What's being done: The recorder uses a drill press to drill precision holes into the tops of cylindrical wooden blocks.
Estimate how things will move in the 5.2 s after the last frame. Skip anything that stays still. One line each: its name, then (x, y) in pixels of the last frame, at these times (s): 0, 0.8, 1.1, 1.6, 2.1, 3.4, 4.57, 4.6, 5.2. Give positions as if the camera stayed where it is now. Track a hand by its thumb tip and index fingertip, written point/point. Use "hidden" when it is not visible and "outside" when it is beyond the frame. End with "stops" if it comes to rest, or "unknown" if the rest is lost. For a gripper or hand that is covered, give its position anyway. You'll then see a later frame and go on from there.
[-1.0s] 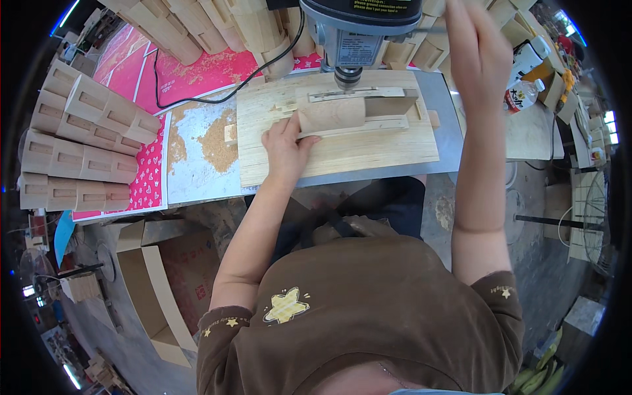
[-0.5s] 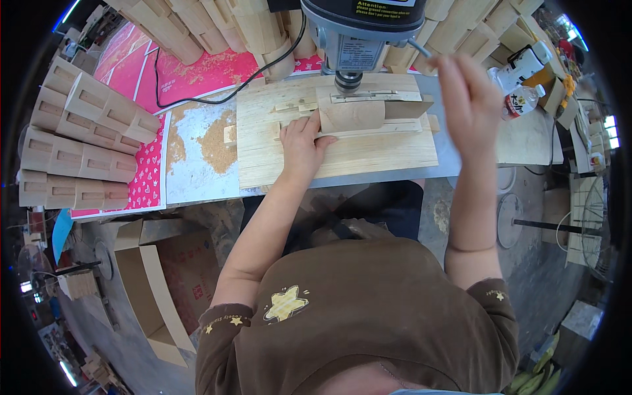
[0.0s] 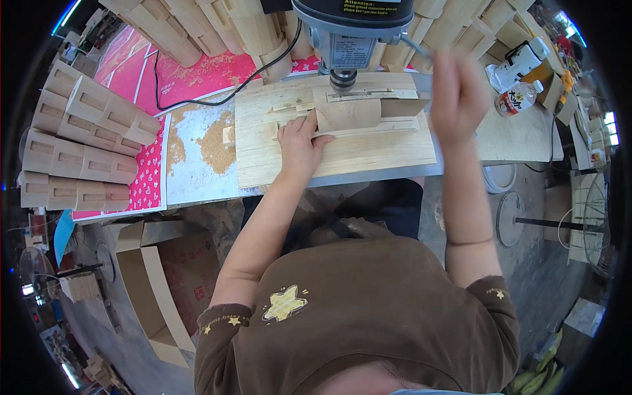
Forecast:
slotted cylindrical wooden block: (347, 109) (300, 136) (280, 145) (335, 136) (328, 108) (326, 113) (349, 110) (345, 110) (338, 113)
wooden drilling jig with guide strip: (399, 108) (371, 122) (364, 135) (384, 133) (375, 105) (381, 109) (400, 107) (397, 106) (389, 112)
metal drill press feed lever: (416, 47) hidden hidden hidden hidden (409, 60) (417, 51) (418, 43) hidden
left hand: (330, 139)/(316, 110) (284, 156)/(269, 144) (259, 134)/(258, 148) (316, 139)/(309, 141) (320, 143)/(295, 112) (313, 142)/(295, 113) (331, 138)/(314, 110) (329, 138)/(312, 111) (321, 139)/(310, 122)
right hand: (430, 53)/(423, 41) (396, 121)/(397, 103) (393, 132)/(395, 115) (389, 136)/(391, 119) (380, 109)/(377, 87) (412, 88)/(408, 79) (423, 67)/(420, 63) (427, 41)/(426, 39) (394, 111)/(399, 100)

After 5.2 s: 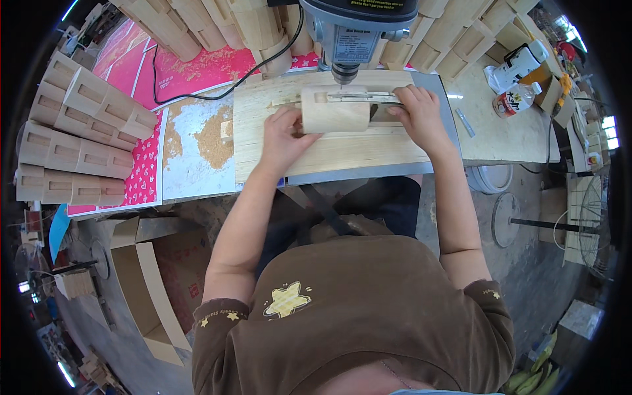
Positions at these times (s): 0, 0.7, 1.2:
slotted cylindrical wooden block: (335, 110) (302, 146) (335, 108)
wooden drilling jig with guide strip: (385, 109) (364, 138) (379, 107)
left hand: (317, 135)/(307, 118) (280, 133)/(279, 151) (327, 149)/(304, 117)
right hand: (391, 107)/(395, 97) (382, 133)/(382, 118) (380, 113)/(380, 87)

